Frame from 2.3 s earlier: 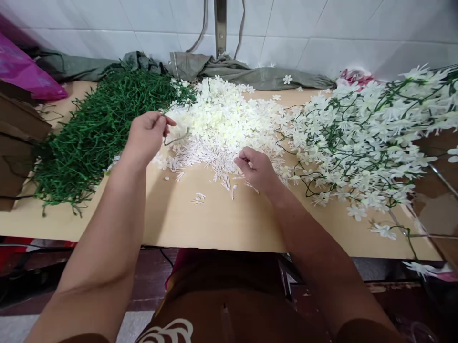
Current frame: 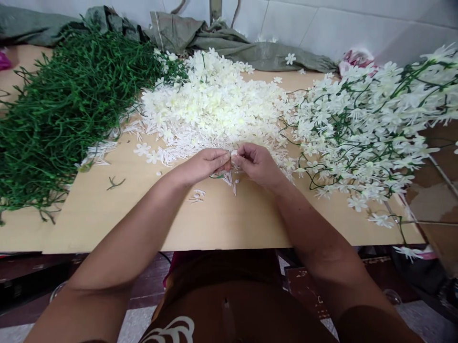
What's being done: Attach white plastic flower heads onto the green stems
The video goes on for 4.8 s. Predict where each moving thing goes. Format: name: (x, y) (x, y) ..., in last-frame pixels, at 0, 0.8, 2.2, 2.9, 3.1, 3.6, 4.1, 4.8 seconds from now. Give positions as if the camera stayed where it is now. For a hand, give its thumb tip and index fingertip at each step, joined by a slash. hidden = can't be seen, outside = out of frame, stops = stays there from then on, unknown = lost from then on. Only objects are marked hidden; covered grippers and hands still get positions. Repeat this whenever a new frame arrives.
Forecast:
branched green plastic stem: (223, 168) (172, 126) (214, 160) (222, 163) stops
white plastic flower head: (233, 155) (197, 142) (195, 189) (206, 199) (206, 199) (204, 201) stops
left hand: (238, 156)/(224, 172) (178, 103)/(173, 126) (234, 162)/(225, 164) (238, 165)/(233, 167) (239, 166)/(234, 167) (242, 168)/(241, 165) (251, 172)/(238, 168) (243, 170)/(237, 168)
right hand: (227, 158)/(240, 162) (237, 187)/(233, 193) (234, 165)/(231, 169) (245, 166)/(244, 170) (248, 165)/(245, 170) (242, 169)/(246, 171) (246, 166)/(248, 170) (249, 165)/(246, 172)

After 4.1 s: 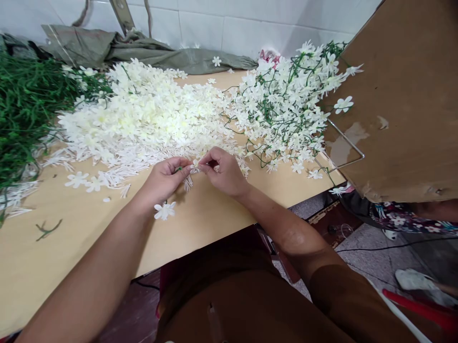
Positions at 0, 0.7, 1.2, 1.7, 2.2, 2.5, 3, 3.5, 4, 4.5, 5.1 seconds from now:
branched green plastic stem: (177, 171) (177, 170) (178, 170) (174, 170) (175, 168) (175, 169) (176, 170) (174, 184) (177, 189) (175, 193) (183, 197)
white plastic flower head: (165, 210) (163, 209) (164, 211) (157, 209) (156, 209) (160, 209) (164, 210) (172, 208) (191, 212) (182, 217) (191, 218)
left hand: (202, 169)/(193, 169) (197, 169)/(192, 169) (201, 169)/(192, 174) (198, 168)/(190, 168) (198, 170)/(191, 169) (200, 166)/(190, 169) (198, 167)/(190, 172) (190, 171)/(192, 171) (197, 166)/(183, 181) (200, 167)/(184, 183) (201, 171)/(191, 184)
right hand: (199, 165)/(202, 168) (200, 163)/(200, 170) (200, 166)/(199, 173) (199, 166)/(200, 169) (198, 165)/(199, 172) (187, 170)/(196, 165) (184, 170)/(198, 174) (194, 165)/(205, 174) (195, 166)/(207, 175) (194, 169)/(211, 176) (191, 172)/(202, 184)

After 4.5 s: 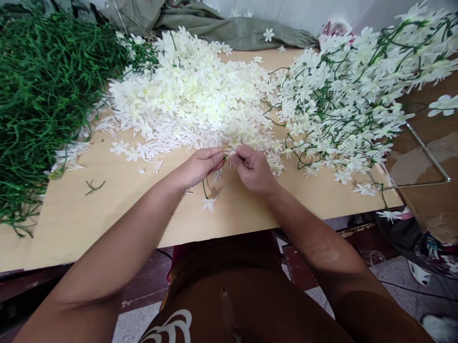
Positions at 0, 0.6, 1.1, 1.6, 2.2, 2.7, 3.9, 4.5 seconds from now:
branched green plastic stem: (205, 177) (210, 183) (211, 177) (212, 175) (218, 168) hidden hidden (196, 118)
white plastic flower head: (209, 204) (215, 206) (220, 200) (219, 200) (228, 192) hidden hidden hidden
white plastic flower head: (229, 155) (230, 159) (232, 154) (228, 152) (233, 145) hidden hidden hidden
left hand: (237, 154)/(214, 169) (233, 159)/(220, 171) (237, 152)/(220, 168) (232, 155)/(218, 167) (230, 146)/(225, 161) (207, 134)/(216, 145) (195, 130)/(198, 131) (172, 106)/(181, 110)
right hand: (227, 156)/(243, 167) (224, 158)/(231, 172) (235, 150)/(235, 168) (224, 154)/(229, 166) (236, 145)/(249, 159) (417, 63)/outside (95, 75)/(82, 77) (196, 114)/(207, 114)

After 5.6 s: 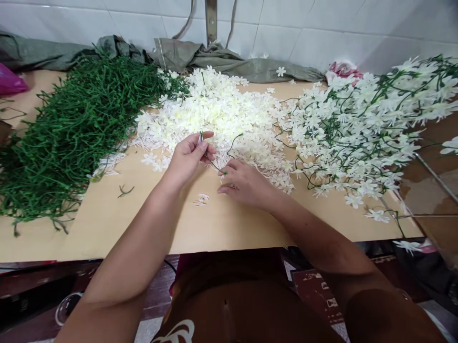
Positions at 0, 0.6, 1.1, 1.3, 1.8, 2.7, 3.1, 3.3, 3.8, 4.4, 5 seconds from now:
branched green plastic stem: (217, 167) (214, 153) (184, 152) (200, 163) (216, 164) (205, 163) (204, 168) (207, 169) (212, 166) (198, 160) (221, 160)
left hand: (213, 140)/(213, 136) (203, 131)/(210, 135) (197, 120)/(202, 138) (221, 144)/(218, 150) (234, 162)/(229, 163) (223, 143)/(215, 150) (230, 146)/(222, 162) (234, 149)/(223, 166) (232, 148)/(220, 164) (213, 142)/(212, 145) (225, 153)/(225, 164)
right hand: (220, 189)/(220, 181) (232, 186)/(227, 185) (250, 151)/(253, 150) (246, 152)/(250, 149) (226, 163)/(235, 157) (224, 148)/(233, 143) (226, 154)/(230, 148) (223, 152)/(227, 150) (220, 149)/(234, 163) (274, 167)/(277, 172) (292, 162)/(290, 167)

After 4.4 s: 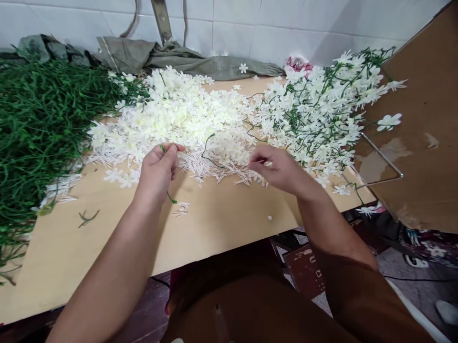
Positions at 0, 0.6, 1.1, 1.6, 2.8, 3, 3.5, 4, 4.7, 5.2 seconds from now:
branched green plastic stem: (169, 170) (195, 165) (202, 171) (198, 168) (199, 164) (200, 165) (198, 168) (201, 167) stops
white plastic flower head: hidden hidden (232, 153) (213, 161) (213, 164) (216, 162) (213, 164) (213, 163) (214, 169) (215, 167)
left hand: (182, 148)/(182, 151) (198, 158)/(200, 168) (222, 167)/(220, 163) (210, 165)/(207, 168) (212, 166)/(206, 164) (213, 167)/(210, 163) (209, 168)/(209, 166) (210, 160)/(204, 175) (213, 164)/(205, 179) (216, 161)/(208, 178)
right hand: (247, 164)/(251, 168) (265, 156)/(265, 160) (238, 149)/(240, 152) (218, 162)/(223, 167) (210, 164)/(220, 169) (214, 160)/(221, 167) (205, 171)/(214, 170) (214, 158)/(227, 170) (213, 168)/(223, 179) (212, 162)/(217, 176)

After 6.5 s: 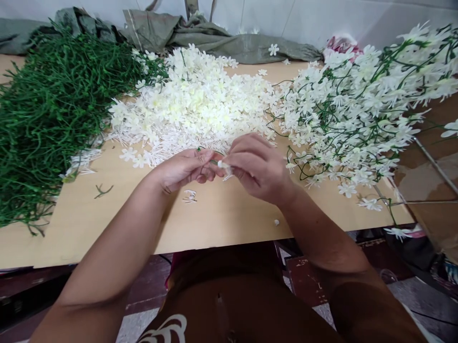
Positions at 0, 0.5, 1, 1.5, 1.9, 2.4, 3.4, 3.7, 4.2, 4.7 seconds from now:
white plastic flower head: (225, 170) (224, 190) (194, 200) (210, 199) (205, 199) (208, 189) (214, 192) stops
left hand: (219, 151)/(221, 164) (210, 139)/(203, 153) (208, 149)/(209, 147) (216, 154)/(211, 156) (217, 157)/(217, 156) (216, 150)/(219, 141) (219, 155)/(213, 158) (221, 158)/(217, 159) (222, 160)/(218, 161) (220, 158)/(215, 154)
right hand: (228, 165)/(225, 171) (233, 191)/(228, 193) (227, 173)/(225, 177) (246, 141)/(238, 143) (223, 140)/(223, 137) (224, 144)/(226, 147) (233, 150)/(231, 157) (228, 151)/(228, 158) stops

